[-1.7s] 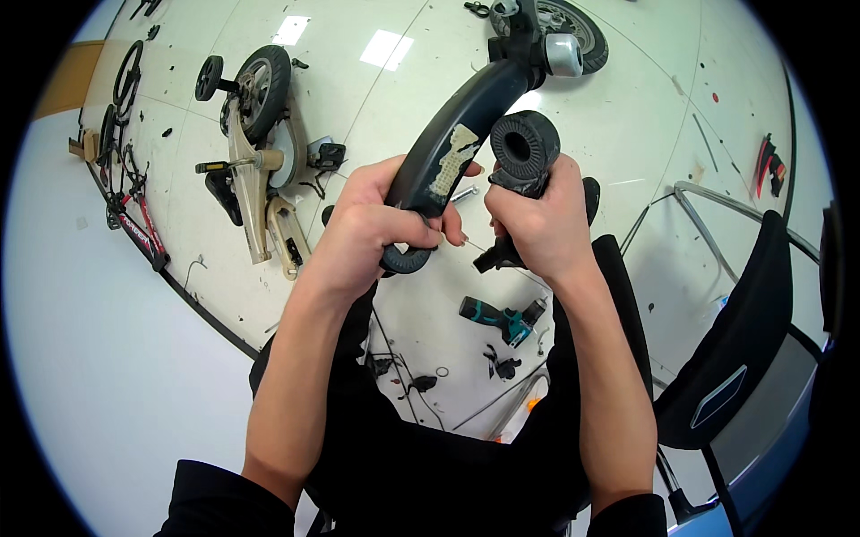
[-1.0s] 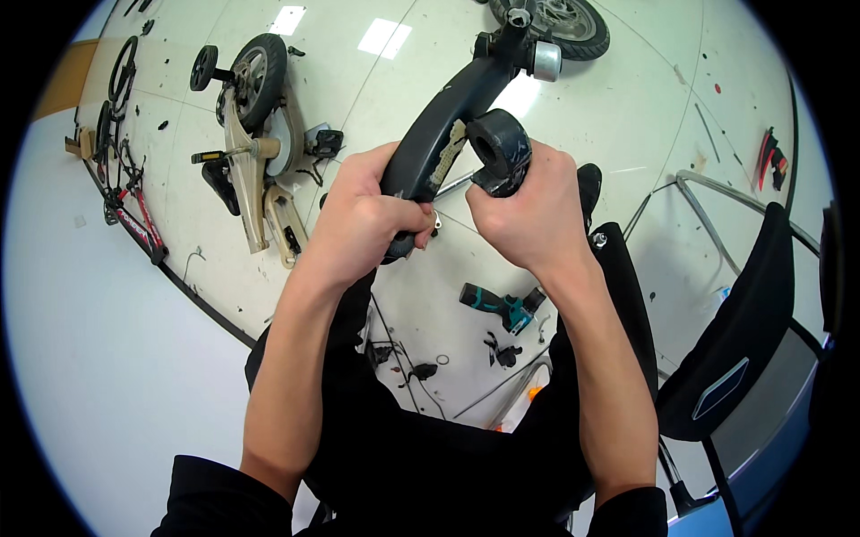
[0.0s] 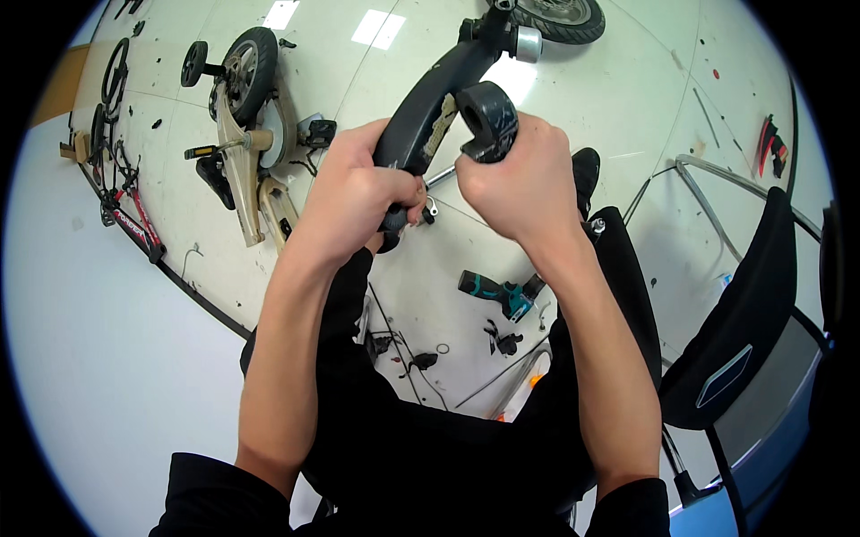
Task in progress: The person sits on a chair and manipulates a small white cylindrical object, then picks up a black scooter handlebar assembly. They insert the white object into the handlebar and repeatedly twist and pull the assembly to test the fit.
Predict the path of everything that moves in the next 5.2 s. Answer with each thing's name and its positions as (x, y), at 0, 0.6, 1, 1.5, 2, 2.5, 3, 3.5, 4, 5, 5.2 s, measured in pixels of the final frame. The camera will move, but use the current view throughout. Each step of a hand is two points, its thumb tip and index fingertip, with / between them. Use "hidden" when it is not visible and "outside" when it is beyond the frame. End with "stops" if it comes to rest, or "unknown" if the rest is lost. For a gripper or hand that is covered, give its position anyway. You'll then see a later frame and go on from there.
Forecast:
black curved handlebar half with silver bell and worn sticker: (435, 94) (432, 99) (434, 103) (431, 103) (431, 113) (423, 114) (431, 111) (421, 118) (417, 122) (422, 136) (416, 135)
black handlebar half with ring-shaped end and brake lever: (494, 142) (483, 153) (488, 149) (491, 141) (479, 161) (474, 148) (482, 138) (475, 147) (467, 145) (475, 146) (467, 148)
left hand: (411, 199)/(437, 153) (403, 193)/(410, 175) (404, 192)/(408, 176) (403, 192)/(404, 177) (401, 199)/(416, 176) (394, 202)/(421, 166) (404, 191)/(424, 169) (396, 199)/(412, 178) (392, 188)/(398, 184) (389, 201)/(403, 190) (387, 200)/(403, 189)
right hand: (482, 159)/(493, 164) (470, 172)/(474, 172) (470, 168)/(493, 176) (474, 169)/(482, 174) (473, 176)/(480, 183) (467, 172)/(488, 185) (473, 167)/(490, 178) (475, 171)/(486, 176) (467, 174)/(478, 173) stops

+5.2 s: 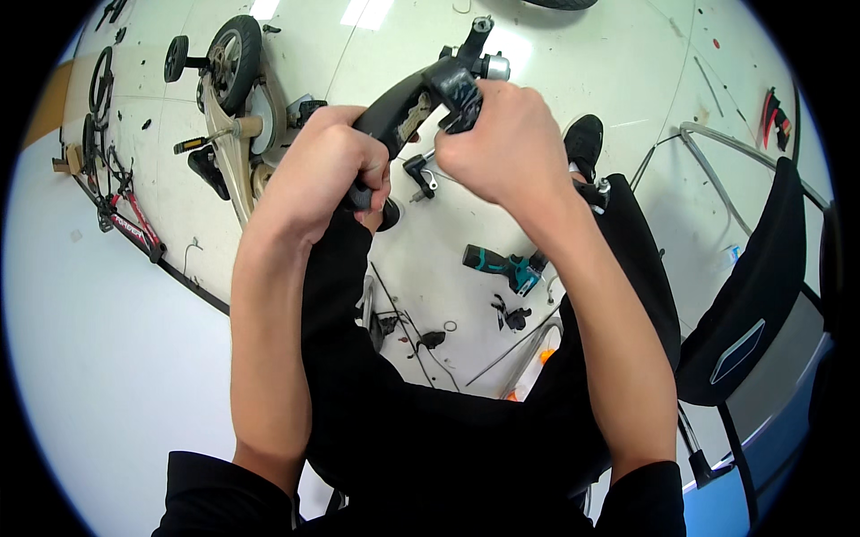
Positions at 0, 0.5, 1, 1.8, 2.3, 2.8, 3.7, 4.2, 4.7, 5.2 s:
black curved handlebar half with silver bell and worn sticker: (403, 101) (399, 103) (411, 94) (402, 97) (413, 96) (401, 99) (415, 84) (415, 73) (415, 77) (425, 86)
left hand: (376, 171)/(393, 159) (374, 169)/(378, 165) (376, 173)/(400, 151) (373, 173)/(402, 148) (381, 173)/(400, 153) (377, 171)/(395, 152) (389, 159)/(396, 152) (395, 155)/(399, 146) (397, 157)/(398, 151) (402, 160)/(404, 157)
right hand: (461, 137)/(476, 137) (457, 147)/(472, 148) (458, 138)/(477, 144) (453, 148)/(473, 155) (460, 135)/(477, 142) (455, 151)/(466, 153) (462, 146)/(474, 161) stops

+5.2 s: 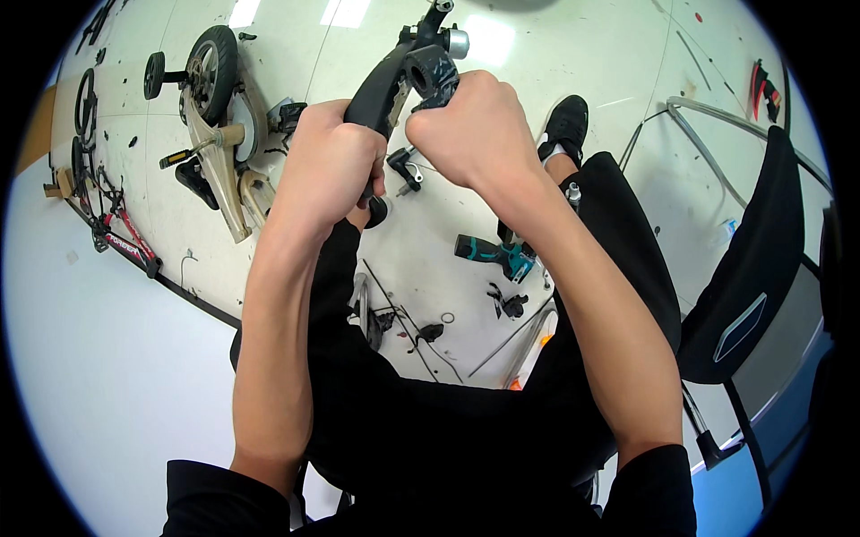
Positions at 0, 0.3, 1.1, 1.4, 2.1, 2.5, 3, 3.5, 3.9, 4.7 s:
black curved handlebar half with silver bell and worn sticker: (387, 78) (385, 79) (373, 86) (375, 87) (376, 87) (379, 85) (373, 92) (370, 95) (370, 99) (376, 103)
black handlebar half with ring-shaped end and brake lever: (439, 91) (440, 92) (424, 121) (424, 116) (424, 117) (436, 101) (422, 124) stops
left hand: (370, 155)/(372, 151) (368, 154)/(370, 152) (360, 150)/(365, 155) (362, 160)/(364, 153) (364, 159)/(369, 150) (364, 158)/(378, 144) (363, 170)/(377, 153) (359, 162)/(363, 167) stops
right hand: (435, 138)/(449, 147) (436, 139)/(452, 149) (428, 155)/(442, 163) (428, 156)/(440, 163) (430, 158)/(446, 169) (429, 149)/(447, 159) (432, 158)/(446, 170) (433, 155)/(446, 167) (432, 156)/(447, 167) (436, 170)/(448, 170)

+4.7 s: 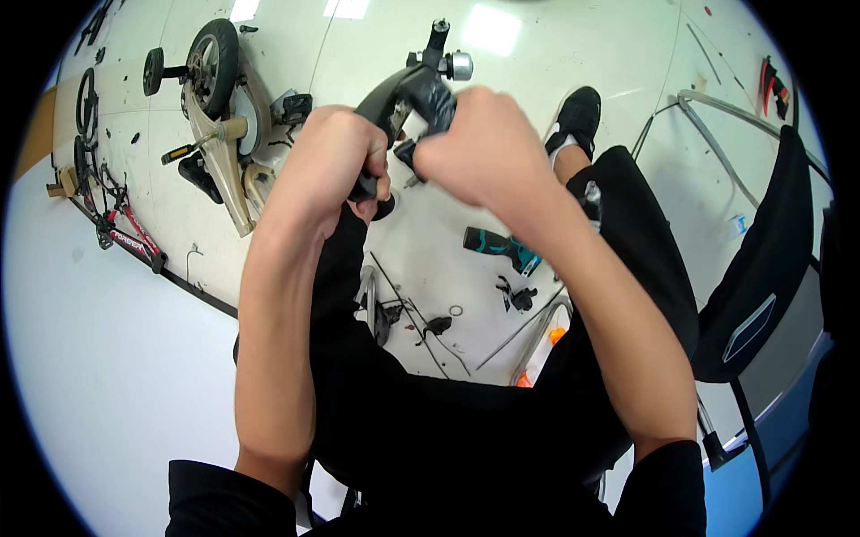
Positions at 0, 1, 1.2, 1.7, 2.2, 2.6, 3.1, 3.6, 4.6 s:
black curved handlebar half with silver bell and worn sticker: (387, 94) (383, 90) (388, 95) (387, 85) (400, 72) (398, 89) (399, 79) (386, 84) (375, 75)
black handlebar half with ring-shaped end and brake lever: (438, 115) (441, 128) (446, 115) (432, 124) (454, 89) (442, 115) (441, 100) (436, 110) (446, 100)
left hand: (376, 161)/(375, 159) (378, 149)/(371, 162) (380, 155)/(376, 164) (377, 152)/(380, 154) (370, 144)/(409, 120) (376, 163)/(411, 136) (376, 152)/(390, 140) (369, 151)/(394, 140) (366, 153)/(391, 139)
right hand: (450, 164)/(462, 165) (433, 156)/(453, 167) (438, 153)/(458, 167) (436, 159)/(450, 167) (424, 130)/(450, 149) (431, 157)/(454, 172) (438, 148)/(459, 164) (440, 152)/(459, 168) (447, 140)/(463, 151)

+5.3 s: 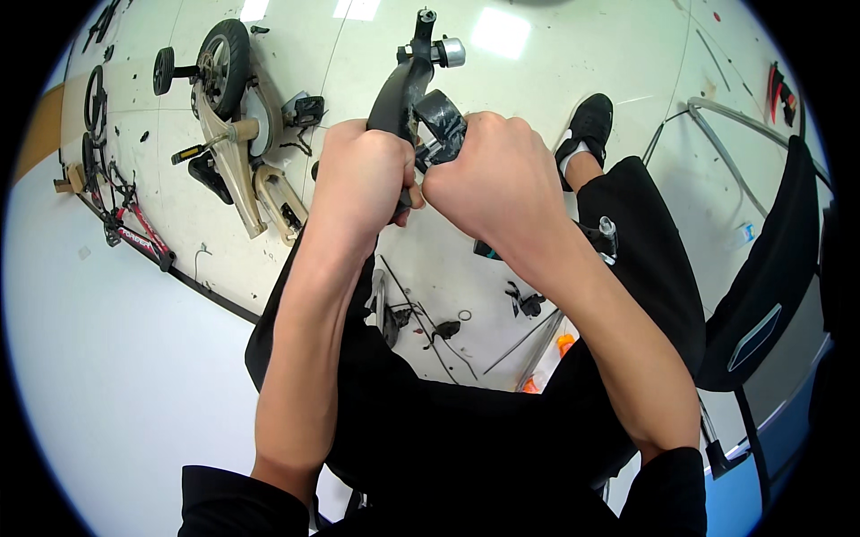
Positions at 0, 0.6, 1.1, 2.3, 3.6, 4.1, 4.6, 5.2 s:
black handlebar half with ring-shaped end and brake lever: (447, 141) (451, 129) (451, 120) (434, 161) (464, 115) (452, 129) (441, 155) (447, 145)
left hand: (400, 167)/(411, 168) (408, 158)/(414, 170) (402, 162)/(400, 175) (390, 145)/(388, 160) (396, 159)/(415, 140) (394, 158)/(403, 157) (385, 169)/(404, 156) (397, 159)/(401, 160)
right hand: (450, 191)/(475, 192) (457, 178)/(472, 193) (455, 167)/(472, 174) (435, 193)/(460, 199) (450, 167)/(474, 180) (460, 168)/(477, 175) (444, 187)/(469, 189) (451, 183)/(474, 193)

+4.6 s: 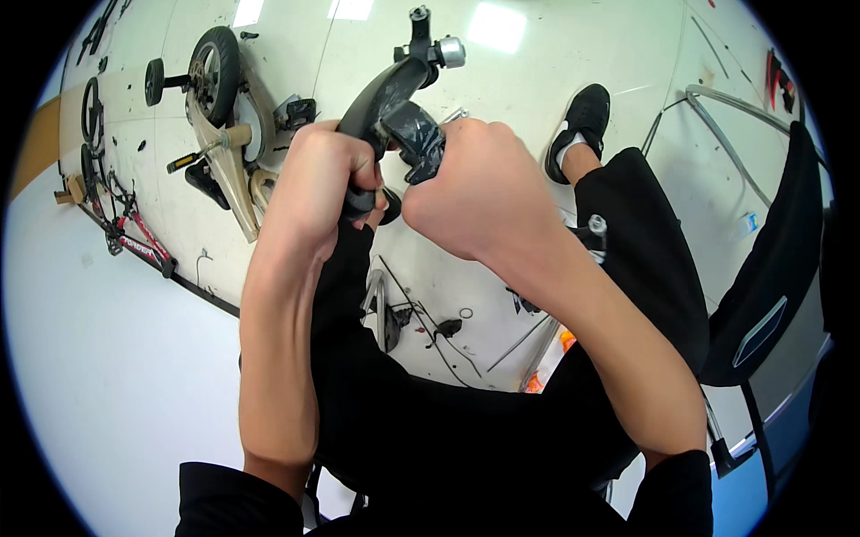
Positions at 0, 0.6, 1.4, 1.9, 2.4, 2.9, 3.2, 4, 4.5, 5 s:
black curved handlebar half with silver bell and worn sticker: (378, 97) (386, 95) (397, 100) (391, 93) (384, 94) (378, 93) (375, 86) (389, 95) (384, 104) (393, 107)
black handlebar half with ring-shaped end and brake lever: (425, 154) (430, 144) (432, 134) (434, 126) (428, 135) (430, 135) (417, 137) (432, 123) (432, 128) (440, 119)
left hand: (365, 173)/(386, 158) (378, 162)/(383, 162) (380, 163)/(387, 166) (382, 158)/(384, 151) (382, 147)/(390, 154) (376, 148)/(385, 156) (373, 143)/(375, 143) (380, 154)/(386, 162) (380, 159)/(391, 163) (382, 162)/(395, 165)
right hand: (428, 187)/(456, 188) (436, 183)/(460, 192) (448, 185)/(470, 185) (436, 164)/(462, 172) (427, 162)/(456, 168) (421, 162)/(454, 179) (421, 179)/(442, 194) (442, 177)/(456, 183) (443, 180)/(458, 186) (435, 168)/(456, 172)

